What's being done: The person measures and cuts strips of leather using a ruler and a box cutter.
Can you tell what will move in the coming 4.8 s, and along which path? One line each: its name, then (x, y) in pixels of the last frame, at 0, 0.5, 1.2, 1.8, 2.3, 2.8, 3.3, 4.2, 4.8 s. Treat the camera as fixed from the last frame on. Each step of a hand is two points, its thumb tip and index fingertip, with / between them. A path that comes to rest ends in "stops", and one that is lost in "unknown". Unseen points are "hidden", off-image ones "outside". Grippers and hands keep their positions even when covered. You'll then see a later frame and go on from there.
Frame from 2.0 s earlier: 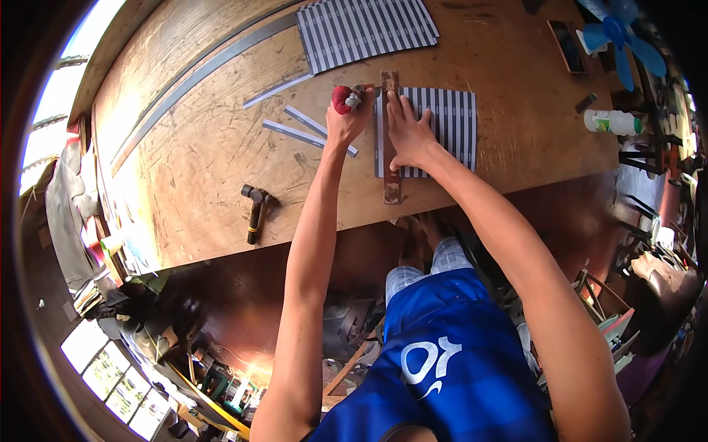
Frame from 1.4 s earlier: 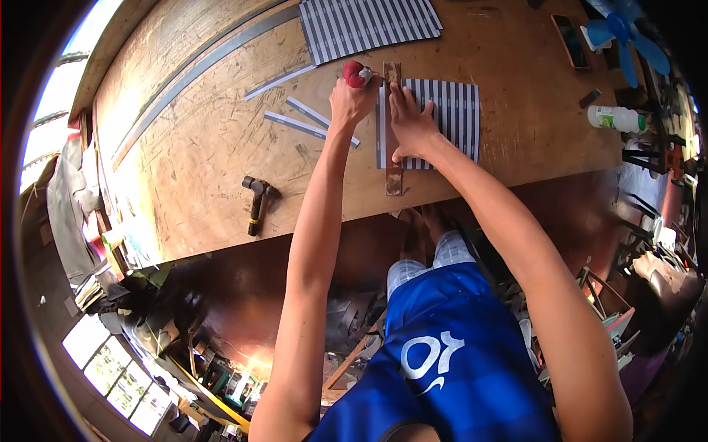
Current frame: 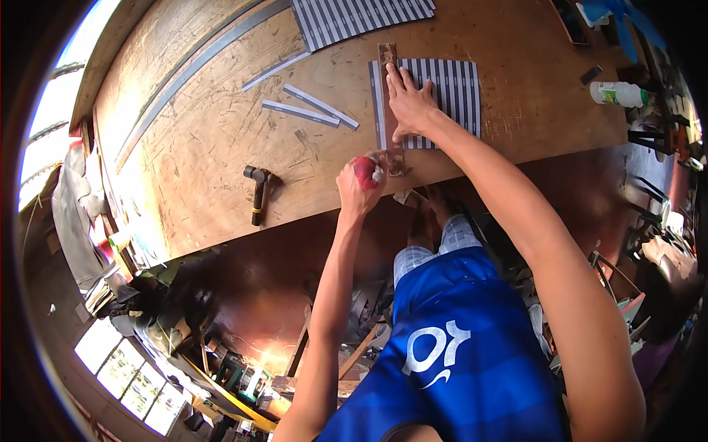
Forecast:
box cutter with teal body and red wrapped handle: (370, 171) (306, 173) (299, 171) stops
narrow grey and white strip: (375, 105) (375, 105) (327, 95) (330, 104) stops
left hand: (385, 157)/(381, 154) (302, 172)/(300, 148) (354, 146)/(360, 115) (392, 166)/(388, 151) (401, 172)/(400, 155) (405, 175)/(403, 156) stops
right hand: (401, 141)/(392, 76) (401, 142)/(391, 75) (398, 141)/(389, 75) (399, 127)/(385, 84) (405, 114)/(393, 95) (404, 111)/(393, 88) (405, 111)/(395, 87) unknown

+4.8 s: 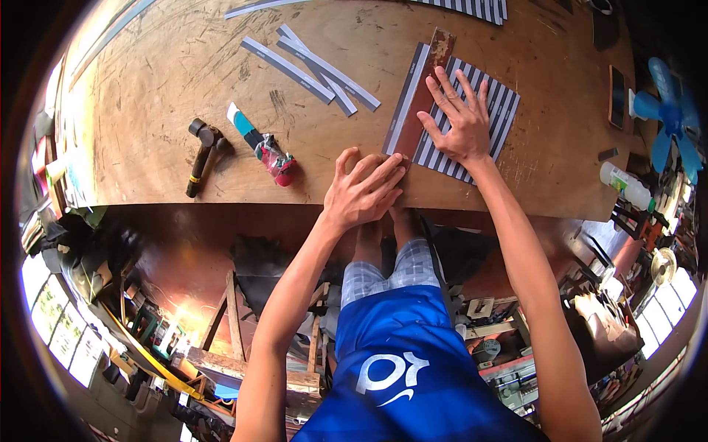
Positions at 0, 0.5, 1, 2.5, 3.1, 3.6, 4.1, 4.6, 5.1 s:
box cutter with teal body and red wrapped handle: (262, 145) (262, 145) (262, 145) (262, 145) (262, 143) (261, 143) (283, 116) (389, 47) (393, 43)
left hand: (394, 190)/(403, 169) (394, 190)/(402, 170) (393, 189)/(401, 170) (396, 190)/(403, 171) (268, 163)/(281, 143) (281, 134)/(275, 125) (330, 97)/(334, 89) (427, 47)/(420, 46) (427, 44)/(418, 43)

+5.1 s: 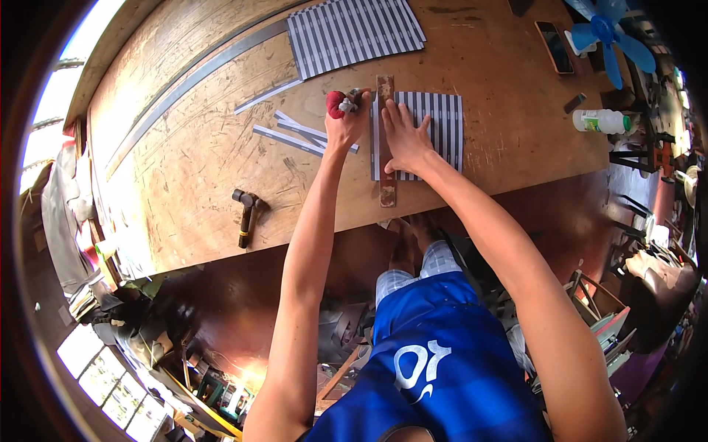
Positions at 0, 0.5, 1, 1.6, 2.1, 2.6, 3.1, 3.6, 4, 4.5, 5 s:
box cutter with teal body and red wrapped handle: (346, 103) (347, 100) (355, 90) (358, 119) (358, 181) (343, 212) (301, 197) stops
rusty brown metal ruler: (386, 140) (386, 140) (386, 140) (386, 140) (386, 140) (386, 140) (386, 140) (386, 140) (385, 134) (388, 136) (401, 135)
narrow grey and white strip: hidden hidden hidden hidden (374, 134) (374, 134) (374, 134) (347, 131) stops
left hand: (368, 94)/(365, 95) (369, 92)/(366, 93) (371, 87)/(363, 92) (375, 120)/(369, 122) (378, 173)/(371, 173) (340, 195)/(339, 176) (340, 202)/(357, 168) (351, 185)/(359, 157) (384, 194)/(384, 178) (395, 202)/(392, 187) (401, 209)/(400, 190)

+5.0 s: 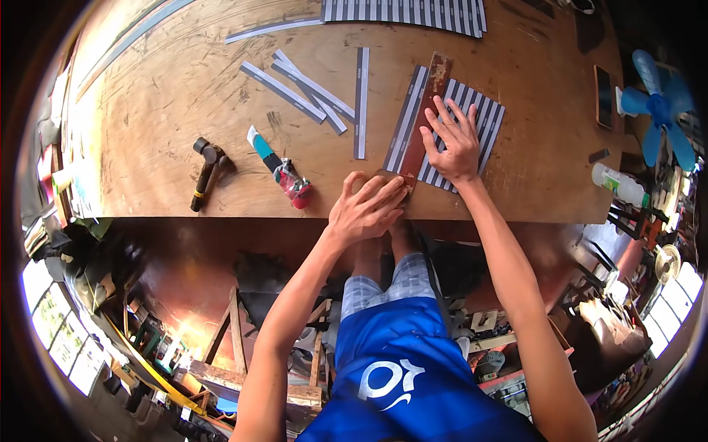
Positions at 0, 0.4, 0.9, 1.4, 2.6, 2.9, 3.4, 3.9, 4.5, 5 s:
right hand: (424, 130)/(427, 112) (423, 129)/(429, 105) (419, 130)/(427, 100) (418, 130)/(425, 100) (419, 133)/(428, 94) stops

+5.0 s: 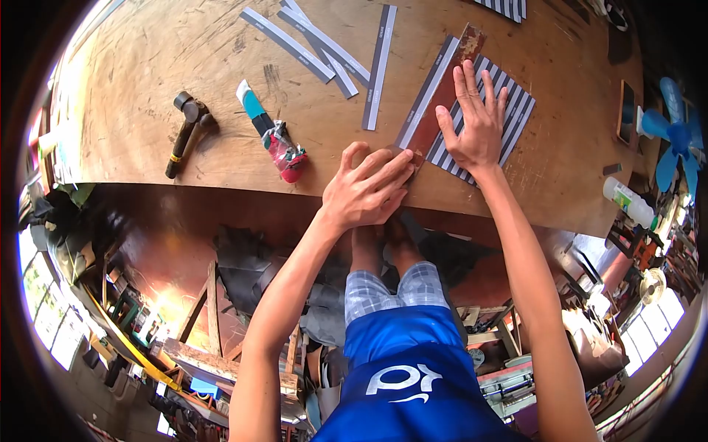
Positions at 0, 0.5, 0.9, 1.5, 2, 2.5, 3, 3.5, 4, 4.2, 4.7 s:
box cutter with teal body and red wrapped handle: (270, 131) (270, 131) (270, 131) (270, 131) (270, 131) (270, 131) (270, 131) (268, 126) (263, 129) (264, 132) (325, 73)
left hand: (398, 189)/(409, 168) (398, 190)/(410, 167) (398, 189)/(409, 169) (397, 188)/(408, 169) (398, 188)/(409, 169) (398, 185)/(409, 167) (401, 188)/(411, 169) (264, 164)/(291, 132) (278, 130)/(270, 116) (287, 121)/(283, 109) (393, 60)/(394, 56)

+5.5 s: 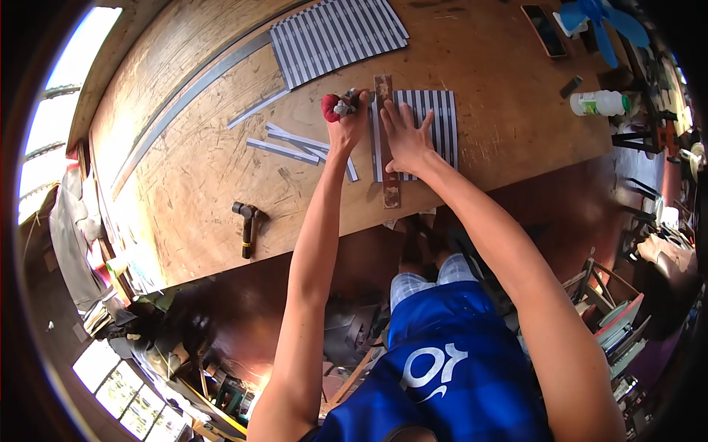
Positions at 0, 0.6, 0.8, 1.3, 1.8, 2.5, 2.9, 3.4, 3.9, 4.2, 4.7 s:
box cutter with teal body and red wrapped handle: (342, 105) (342, 105) (342, 104) (341, 102) (355, 93) (358, 160) (363, 204) (293, 205) stops
left hand: (366, 94)/(365, 95) (366, 94)/(365, 95) (366, 93)/(365, 94) (367, 93)/(365, 95) (372, 91)/(364, 97) (376, 149)/(370, 151) (379, 191)/(376, 192) (280, 200)/(278, 179) (384, 209)/(384, 197) (391, 208)/(388, 193) (391, 207)/(389, 192)

